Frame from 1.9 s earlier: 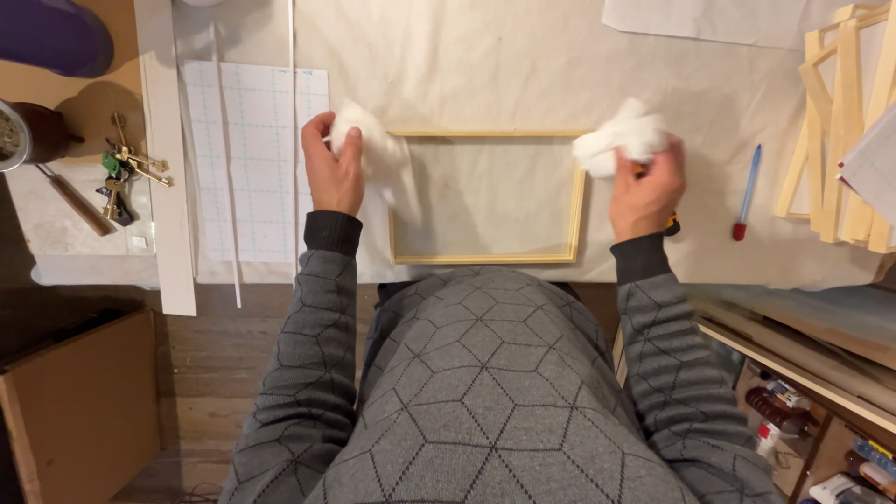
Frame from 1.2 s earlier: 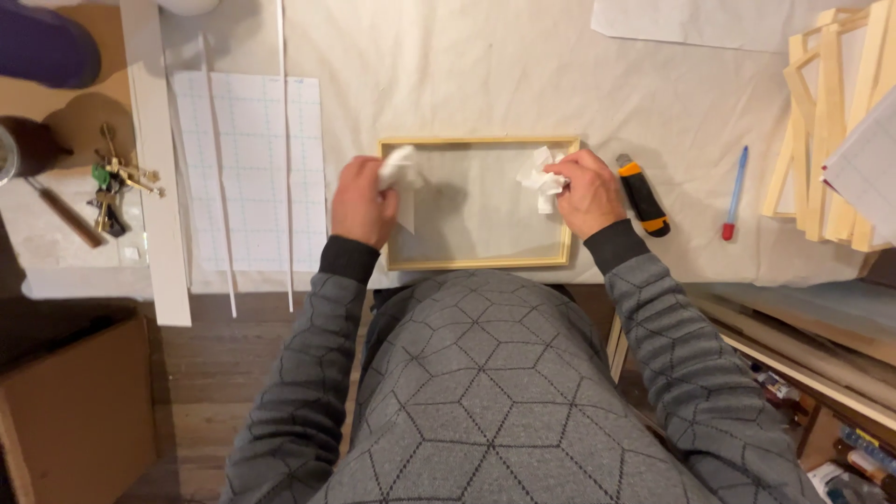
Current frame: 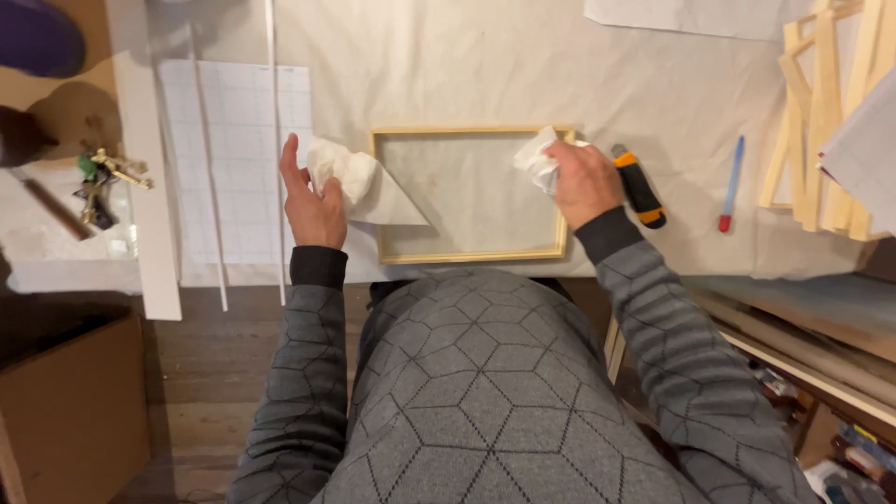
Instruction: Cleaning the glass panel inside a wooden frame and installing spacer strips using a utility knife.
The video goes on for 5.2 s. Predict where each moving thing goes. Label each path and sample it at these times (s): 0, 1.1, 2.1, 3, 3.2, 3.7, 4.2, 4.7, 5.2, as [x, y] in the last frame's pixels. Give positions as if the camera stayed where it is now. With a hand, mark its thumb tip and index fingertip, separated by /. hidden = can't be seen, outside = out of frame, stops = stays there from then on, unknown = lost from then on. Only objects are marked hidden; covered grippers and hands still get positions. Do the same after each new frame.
wooden frame with glass panel: [472, 193] [466, 199] [492, 221] [500, 244] [499, 234] [506, 233] [497, 255] [491, 269] [491, 267]
white paper tissue: [357, 185] [378, 262] [373, 269] [389, 298] [416, 316] [412, 271] [505, 299] [600, 328] [554, 311]
crumpled white paper tissue: [540, 158] [574, 178] [665, 205] [631, 241] [630, 243] [630, 253] [637, 287] stops
left hand: [329, 181]/[290, 139] [366, 212]/[367, 192] [372, 213]/[376, 195] [367, 257]/[357, 211] [397, 314]/[379, 280] [399, 277]/[374, 272] [533, 314]/[533, 314] [579, 320]/[583, 319] [530, 295]/[536, 300]
right hand: [560, 162]/[550, 156] [579, 174]/[587, 171] [675, 176]/[688, 154] [617, 260]/[627, 234] [618, 264]/[628, 240] [612, 278]/[617, 254] [612, 304]/[617, 278] [618, 314]/[610, 290] [604, 313]/[607, 290]

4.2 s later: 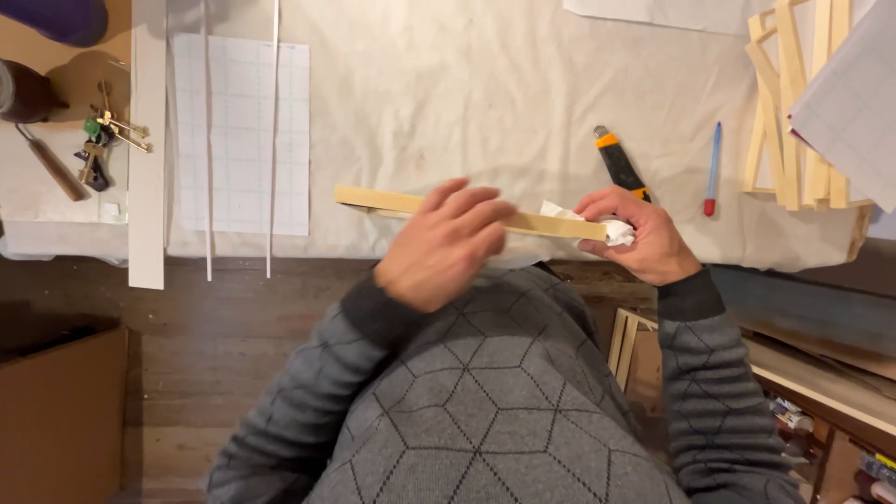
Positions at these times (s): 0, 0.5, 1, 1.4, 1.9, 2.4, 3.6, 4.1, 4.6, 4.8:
wooden frame with glass panel: [473, 214] [466, 220] [465, 216] [464, 202] [466, 201] [471, 198] [476, 188] [478, 189] [469, 185] [467, 186]
white paper tissue: [467, 226] [562, 255] [518, 243] [448, 213] [452, 226] [455, 214] [364, 188] stops
crumpled white paper tissue: [605, 228] [608, 240] [603, 232] [606, 213] [602, 198] [633, 183] [615, 213] [597, 224] [581, 212] [579, 210]
left hand: [493, 239]/[493, 237] [542, 249]/[545, 246] [494, 228]/[499, 230] [432, 209]/[423, 200] [428, 222]/[427, 212] [437, 213]/[429, 202] [342, 181]/[339, 173] [362, 178]/[345, 158] [352, 170]/[350, 136] [344, 172]/[345, 140]
right hand: [581, 247]/[585, 221] [588, 260]/[579, 233] [572, 254]/[575, 230] [585, 240]/[576, 212] [593, 200]/[574, 203] [664, 168]/[656, 167] [612, 210]/[637, 185] [604, 218]/[621, 194] [595, 188]/[605, 167] [597, 188]/[604, 166]

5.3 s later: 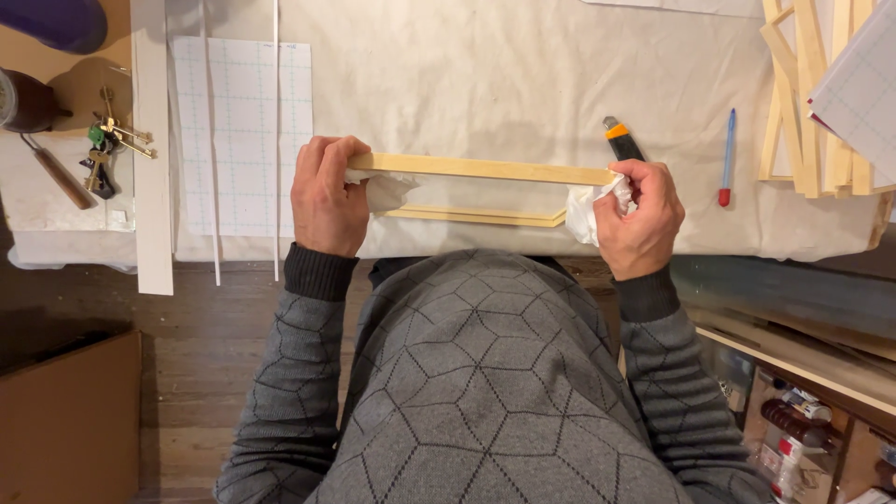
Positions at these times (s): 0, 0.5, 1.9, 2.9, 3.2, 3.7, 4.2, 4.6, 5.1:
white paper tissue: [384, 189] [375, 182] [344, 311] [340, 295] [336, 296] [406, 234] [595, 152] [596, 90] [666, 32]
crumpled white paper tissue: [594, 209] [589, 199] [573, 213] [477, 195] [508, 161] [385, 166] [424, 81] [617, 56] outside
long white spacer strip: [276, 70] [276, 70] [276, 70] [276, 70] [276, 70] [276, 70] [276, 70] [276, 70] [299, 45]
left hand: [351, 177]/[360, 152] [359, 168]/[345, 120] [335, 249]/[332, 249] [330, 245]/[327, 251] [332, 244]/[330, 249] [407, 179]/[414, 167] [418, 92]/[422, 70] [483, 173]/[470, 141] [301, 218]/[298, 223]
right hand: [610, 191]/[620, 170] [598, 178]/[623, 141] [581, 200]/[591, 185] [483, 200]/[487, 195] [514, 164]/[513, 150] [440, 221]/[460, 182] [563, 167]/[554, 141] [599, 108]/[605, 77] [642, 71]/outside

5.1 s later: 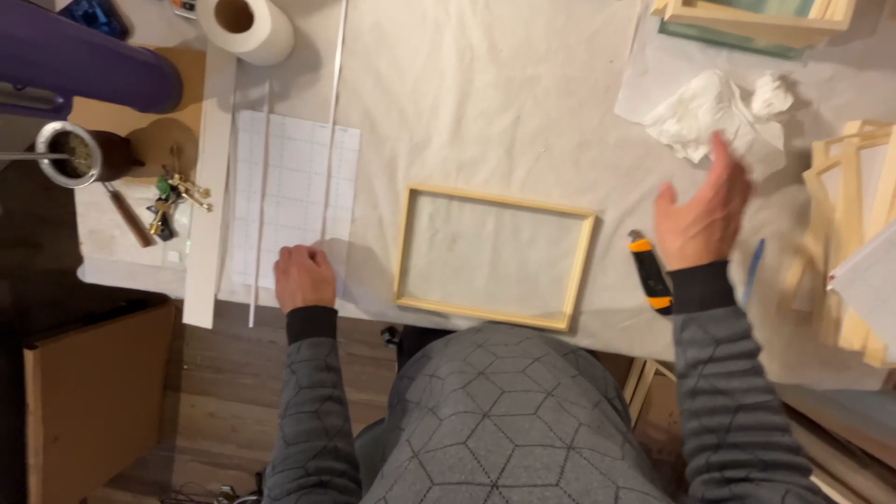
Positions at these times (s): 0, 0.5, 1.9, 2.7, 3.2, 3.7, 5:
wooden frame with glass panel: [493, 258] [493, 258] [493, 258] [475, 243] [467, 228] stops
long white spacer strip: [332, 126] [448, 189] [552, 326] [544, 326] [550, 311] [554, 307] [558, 311]
left hand: [317, 252]/[313, 255] [471, 287]/[469, 278] [380, 307]/[379, 273] [379, 294]/[372, 292] [373, 281]/[369, 278] [375, 280]/[373, 275] [531, 316]/[541, 303]
right hand: [662, 189]/[715, 137] [447, 218]/[445, 210] [569, 325]/[579, 325] [544, 322]/[551, 321] [551, 302]/[558, 307] [557, 302]/[571, 304] [553, 303]/[560, 304]

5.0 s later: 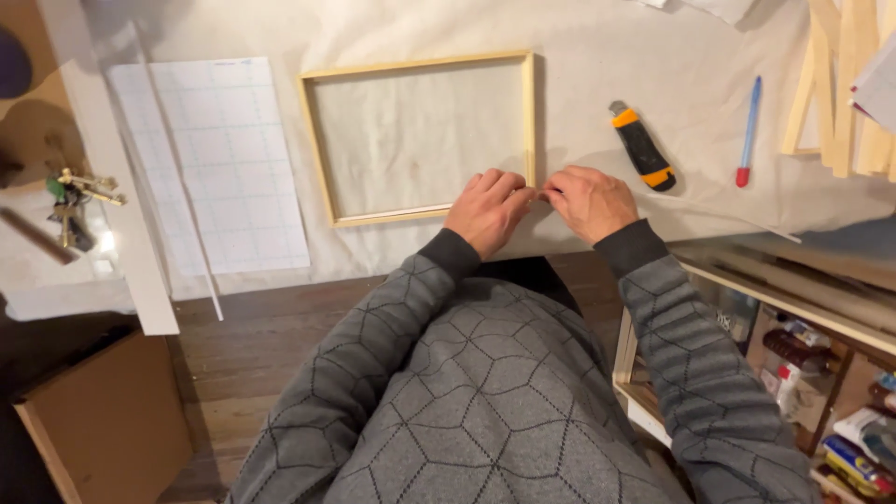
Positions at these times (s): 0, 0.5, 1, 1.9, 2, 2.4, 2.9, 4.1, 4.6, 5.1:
long white spacer strip: [553, 195] [584, 199] [612, 192] [600, 193] [594, 192] [608, 192] [612, 188] [614, 184] stops
black and orange utility knife: [641, 147] [641, 147] [641, 147] [659, 133] [619, 174] [570, 240] [596, 230] [555, 251] stops
right hand: [546, 191]/[554, 191] [574, 204]/[592, 199] [678, 194]/[702, 201] [662, 151]/[656, 135] [621, 191]/[619, 167] [581, 232]/[570, 242] [603, 228]/[604, 230] [548, 254]/[558, 226] stops

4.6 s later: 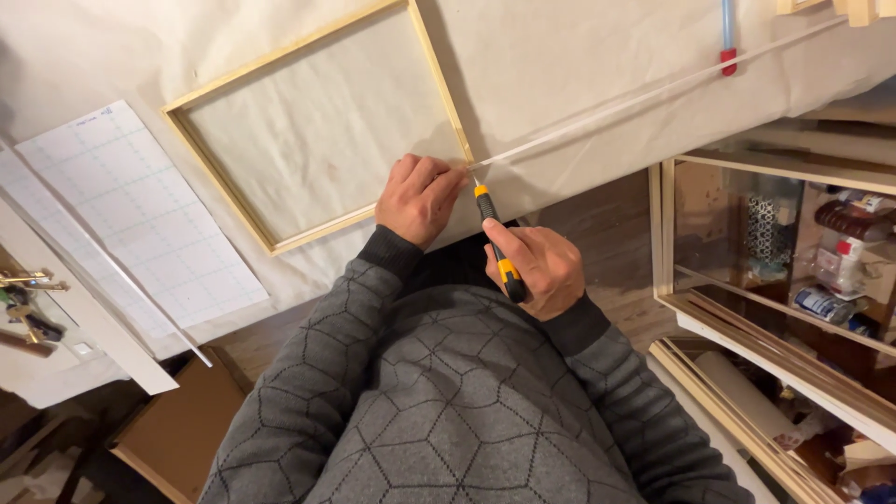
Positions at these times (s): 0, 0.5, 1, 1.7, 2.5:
long white spacer strip: [567, 133] [567, 133] [566, 133] [566, 135] [595, 128]
black and orange utility knife: [497, 239] [500, 239] [500, 241] [500, 243] [548, 69]
right hand: [494, 248]/[489, 218] [494, 248]/[491, 219] [493, 249]/[493, 221] [492, 248]/[496, 224] [514, 159]/[495, 139]

